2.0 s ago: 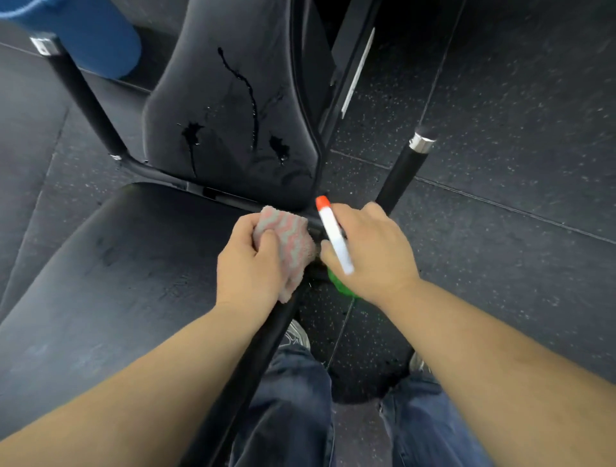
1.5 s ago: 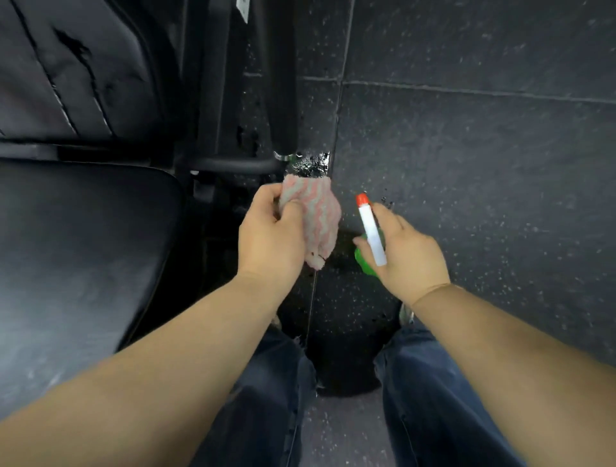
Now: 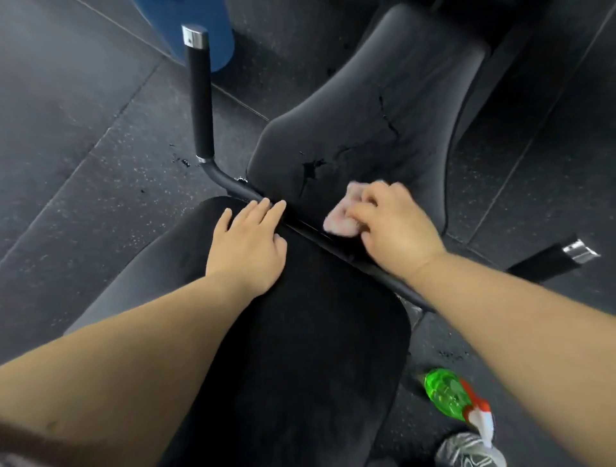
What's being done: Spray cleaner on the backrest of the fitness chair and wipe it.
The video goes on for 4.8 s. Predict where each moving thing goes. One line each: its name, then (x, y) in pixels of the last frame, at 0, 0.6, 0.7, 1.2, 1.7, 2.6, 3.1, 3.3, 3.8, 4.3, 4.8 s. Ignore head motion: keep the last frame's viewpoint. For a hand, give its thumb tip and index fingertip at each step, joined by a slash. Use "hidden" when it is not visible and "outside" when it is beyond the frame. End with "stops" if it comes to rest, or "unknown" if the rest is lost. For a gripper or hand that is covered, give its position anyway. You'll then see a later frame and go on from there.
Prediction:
pink and grey cloth: (345, 214) (408, 183) (426, 162) (439, 133) (420, 73) (337, 157) (369, 235) (316, 174) (281, 162) (257, 135) (290, 113)
left hand: (275, 231)/(279, 193) (290, 233)/(309, 194) (290, 234)/(310, 195) (289, 235)/(310, 198) (289, 236)/(292, 186) (288, 236)/(291, 191) (348, 232)/(353, 221) (296, 175)/(293, 168) (272, 169)/(272, 154) (244, 153)/(243, 145) (279, 129)/(277, 117)
right hand: (370, 218)/(356, 206) (429, 198)/(418, 174) (442, 181)/(433, 161) (444, 168)/(440, 137) (434, 107)/(430, 68) (355, 189)/(337, 159) (410, 120)/(403, 151) (393, 114)/(399, 159) (394, 118)/(408, 163) (394, 122)/(414, 162) (394, 119)/(413, 161)

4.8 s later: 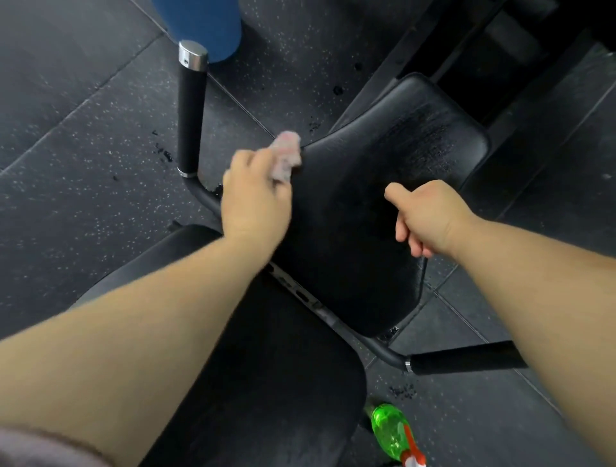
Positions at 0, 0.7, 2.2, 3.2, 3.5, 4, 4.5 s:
pink and grey cloth: (284, 157) (360, 203) (336, 125) (364, 222) (436, 150) (466, 157) (443, 235)
left hand: (270, 172)/(269, 158) (348, 224)/(353, 217) (271, 226)/(266, 170) (336, 232)/(318, 156) (355, 245)/(335, 164) (353, 248)/(335, 166) (341, 284)/(334, 203)
right hand: (389, 191)/(399, 241) (393, 184)/(397, 238) (327, 161)/(326, 141) (380, 243)/(352, 233) (446, 169)/(415, 166) (469, 189)/(450, 164) (437, 266)/(427, 241)

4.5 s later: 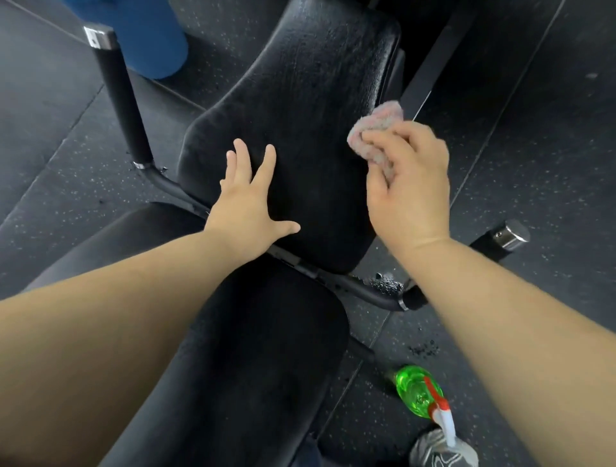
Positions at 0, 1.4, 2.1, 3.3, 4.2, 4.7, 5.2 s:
pink and grey cloth: (373, 135) (356, 235) (306, 197) (370, 246) (378, 249) (467, 352) (466, 335)
green spray bottle: (423, 394) (423, 394) (423, 394) (423, 394) (423, 394) (423, 394) (401, 371)
left hand: (298, 224)/(267, 141) (362, 270)/(374, 197) (303, 220)/(295, 183) (351, 255)/(359, 224) (370, 267)/(379, 243) (449, 365)/(478, 347) (458, 353)/(499, 323)
right hand: (379, 170)/(361, 148) (370, 218)/(346, 217) (373, 191)/(367, 170) (398, 192)/(391, 192) (394, 254)/(385, 255) (468, 454)/(442, 370) (401, 382)/(397, 345)

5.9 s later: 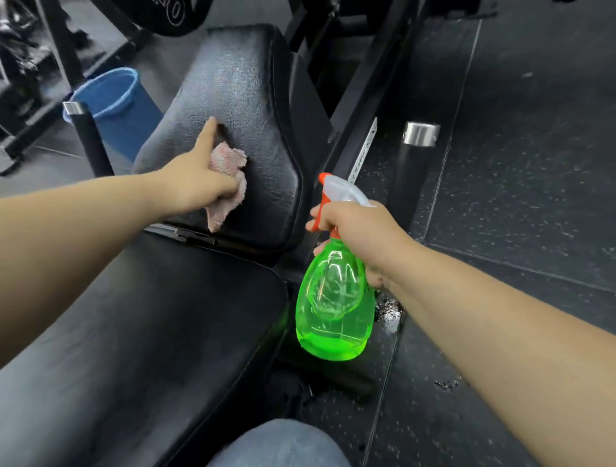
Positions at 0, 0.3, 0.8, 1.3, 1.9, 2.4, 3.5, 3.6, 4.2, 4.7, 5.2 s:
pink and grey cloth: (226, 183) (231, 184) (242, 179) (237, 173) (230, 168) (247, 169) (516, 244) (498, 252) (413, 96) (169, 171) (150, 156)
green spray bottle: (335, 284) (326, 222) (320, 146) (260, 78) (209, 109) (215, 105) (569, 262) (546, 296) (513, 284) stops
left hand: (232, 183)/(214, 121) (235, 181)/(211, 112) (242, 158)/(215, 114) (234, 180)/(218, 119) (223, 183)/(222, 187) (235, 177)/(236, 158) (525, 267)/(522, 212) (497, 284)/(511, 230) (413, 133)/(412, 39) (182, 194)/(173, 146) (155, 183)/(144, 170)
right hand: (318, 225)/(305, 183) (303, 155)/(289, 127) (269, 81)/(255, 55) (175, 56)/(184, 65) (132, 122)/(125, 132) (141, 116)/(124, 117) (557, 225)/(566, 229) (544, 270)/(547, 270) (511, 55)/(494, 52) (174, 202)/(163, 184) (169, 183)/(169, 176)

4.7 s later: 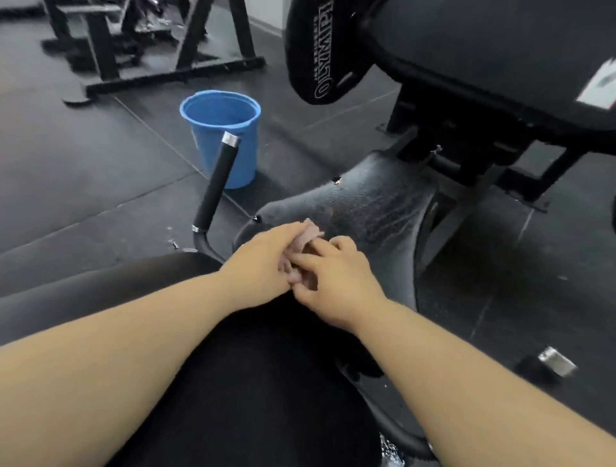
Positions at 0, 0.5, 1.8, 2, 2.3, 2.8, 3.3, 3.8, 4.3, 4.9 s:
pink and grey cloth: (299, 248) (282, 221) (329, 229) (424, 173) (425, 255) (429, 240) (442, 194) (433, 313) (434, 267) (421, 357)
left hand: (302, 275)/(311, 227) (271, 242)/(266, 225) (324, 272)/(319, 225) (335, 278)/(322, 217) (365, 294)/(350, 226) (364, 296)/(384, 209) (370, 309)/(389, 218) (373, 309)/(392, 217) (365, 328)/(390, 242) (368, 327)/(385, 248)
right hand: (294, 279)/(285, 254) (287, 252)/(286, 244) (354, 257)/(334, 239) (433, 201)/(419, 169) (422, 270)/(422, 241) (420, 259)/(421, 223) (439, 206)/(427, 182) (432, 317)/(429, 326) (426, 276)/(417, 281) (425, 351)/(419, 338)

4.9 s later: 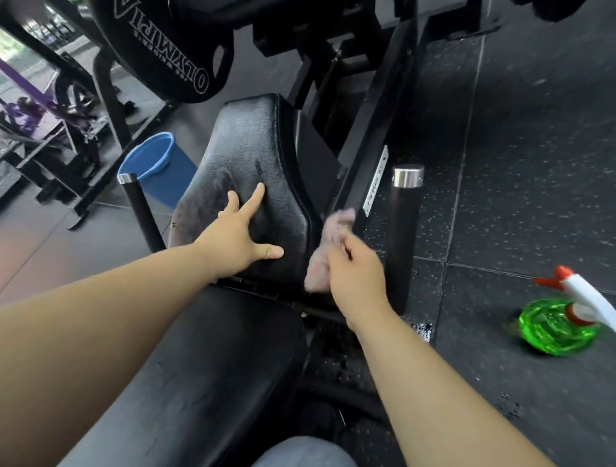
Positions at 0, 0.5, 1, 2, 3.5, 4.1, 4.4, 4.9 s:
pink and grey cloth: (327, 248) (318, 304) (396, 313) (220, 190) (312, 174) (338, 201) (303, 181) (273, 120)
green spray bottle: (562, 321) (562, 321) (562, 321) (503, 199) (556, 100) (498, 340) (515, 361) (515, 361)
left hand: (284, 251)/(261, 179) (281, 252)/(268, 192) (397, 325)/(394, 300) (233, 207)/(201, 165) (313, 192)/(320, 163) (338, 221)/(325, 184) (299, 203)/(294, 161) (253, 189)/(231, 153)
right hand: (331, 241)/(315, 235) (325, 291)/(313, 294) (415, 292)/(367, 296) (474, 129)/(476, 113) outside (494, 299)/(492, 283) (512, 320)/(515, 284) (271, 101)/(269, 108)

